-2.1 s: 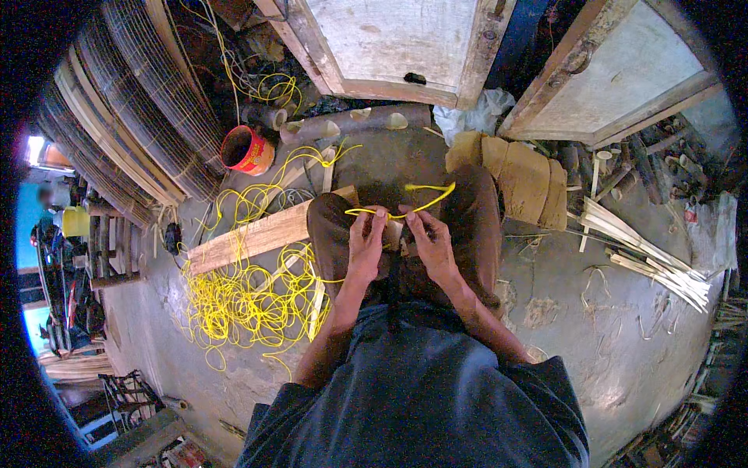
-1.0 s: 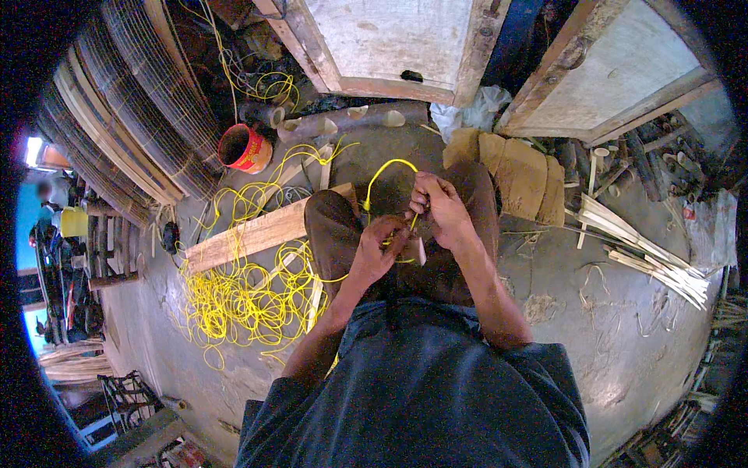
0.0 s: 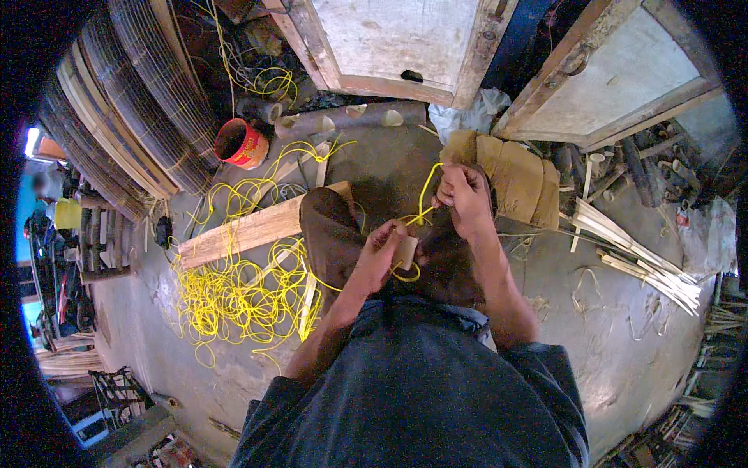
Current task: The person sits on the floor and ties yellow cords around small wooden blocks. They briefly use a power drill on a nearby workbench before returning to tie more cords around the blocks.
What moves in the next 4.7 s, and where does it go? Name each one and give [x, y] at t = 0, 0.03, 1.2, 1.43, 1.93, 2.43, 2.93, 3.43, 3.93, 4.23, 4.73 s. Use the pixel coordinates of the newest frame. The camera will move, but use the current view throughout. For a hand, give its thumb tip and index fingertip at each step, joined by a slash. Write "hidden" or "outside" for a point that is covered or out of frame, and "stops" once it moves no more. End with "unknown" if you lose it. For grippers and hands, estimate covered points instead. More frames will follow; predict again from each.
small square wooden block: [404, 252] [406, 252] [385, 241] [390, 238] [388, 238] [373, 262] [380, 247] [380, 247] [381, 242] stops
yellow cord: [418, 216] [419, 216] [387, 209] [384, 207] [395, 215] [395, 232] [396, 228] [387, 229] [399, 217] [398, 215] [401, 211]
left hand: [401, 223]/[410, 228] [401, 224]/[409, 230] [385, 219]/[392, 222] [390, 218]/[386, 209] [388, 228]/[390, 216] [382, 232]/[386, 250] [385, 231]/[382, 219] [389, 220]/[389, 224] [386, 220]/[386, 221] [385, 215]/[387, 219] [378, 210]/[387, 219]
right hand: [447, 163]/[453, 181] [447, 166]/[453, 183] [401, 221]/[397, 220] [408, 219]/[395, 219] [411, 211]/[405, 213] [410, 224]/[406, 231] [407, 230]/[406, 219] [396, 224]/[401, 212] [413, 216]/[419, 210] [418, 211]/[426, 205] [424, 204]/[434, 199]

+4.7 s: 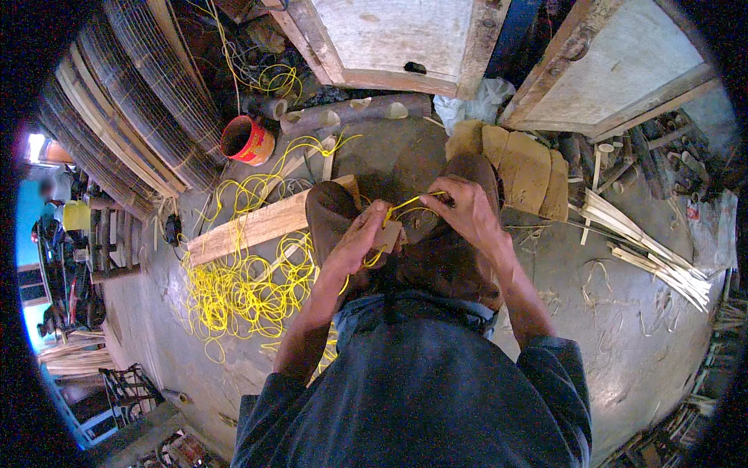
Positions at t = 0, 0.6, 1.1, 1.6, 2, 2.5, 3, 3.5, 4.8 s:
small square wooden block: [388, 236] [407, 242] [407, 239] [376, 209] [405, 135] [432, 122] [365, 144] [361, 133] [411, 110]
yellow cord: [403, 207] [403, 210] [409, 205] [361, 204] [398, 174] [383, 177] [333, 202] [311, 188] [363, 199]
left hand: [380, 207]/[389, 216] [395, 220]/[408, 220] [403, 228]/[411, 224] [356, 195]/[367, 195] [386, 203]/[389, 204] [333, 224]/[339, 228] [295, 261]/[297, 260] [276, 247]/[278, 250] [291, 272]/[285, 266]
right hand: [426, 200]/[436, 194] [416, 161]/[412, 176] [409, 134]/[415, 149] [409, 191]/[411, 180] [410, 148]/[414, 137] [433, 128]/[433, 125] [372, 128]/[366, 131] [360, 136]/[367, 129] [415, 105]/[422, 95]

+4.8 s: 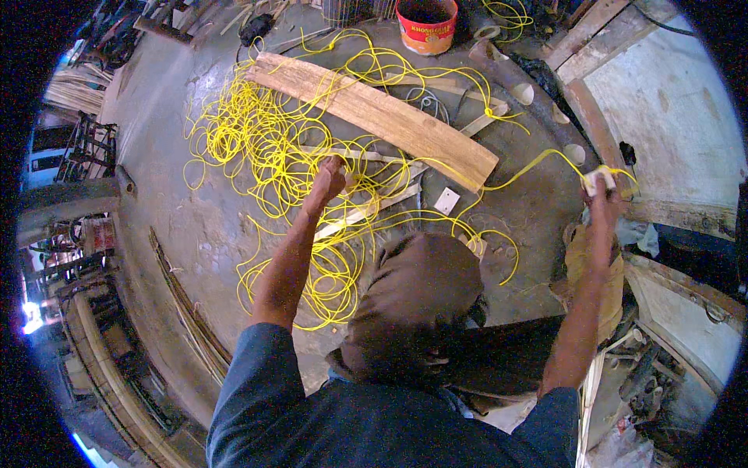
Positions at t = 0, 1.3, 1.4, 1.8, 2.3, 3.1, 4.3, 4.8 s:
small square wooden block: [598, 180] [520, 170] [520, 170] [520, 170] [520, 170] [520, 170] [520, 170] [509, 191]
yellow cord: [485, 188] [435, 155] [421, 148] [444, 154] [451, 163] [425, 158] [427, 66] [518, 102]
small square wooden block: hidden hidden hidden [406, 186] [387, 183] [366, 106] [316, 61] [283, 74]
left hand: [343, 172]/[342, 161] [388, 207]/[377, 180] [390, 211]/[384, 190] [393, 165]/[401, 183] [390, 176]/[387, 167] [369, 133]/[360, 98] [325, 79]/[311, 52] [288, 83]/[279, 68]
right hand: [600, 175]/[605, 171] [391, 153]/[393, 132] [384, 139]/[395, 140] [444, 175]/[447, 178] [426, 188]/[430, 182] [454, 168]/[451, 158] [441, 100]/[428, 112] [644, 178]/[640, 186]

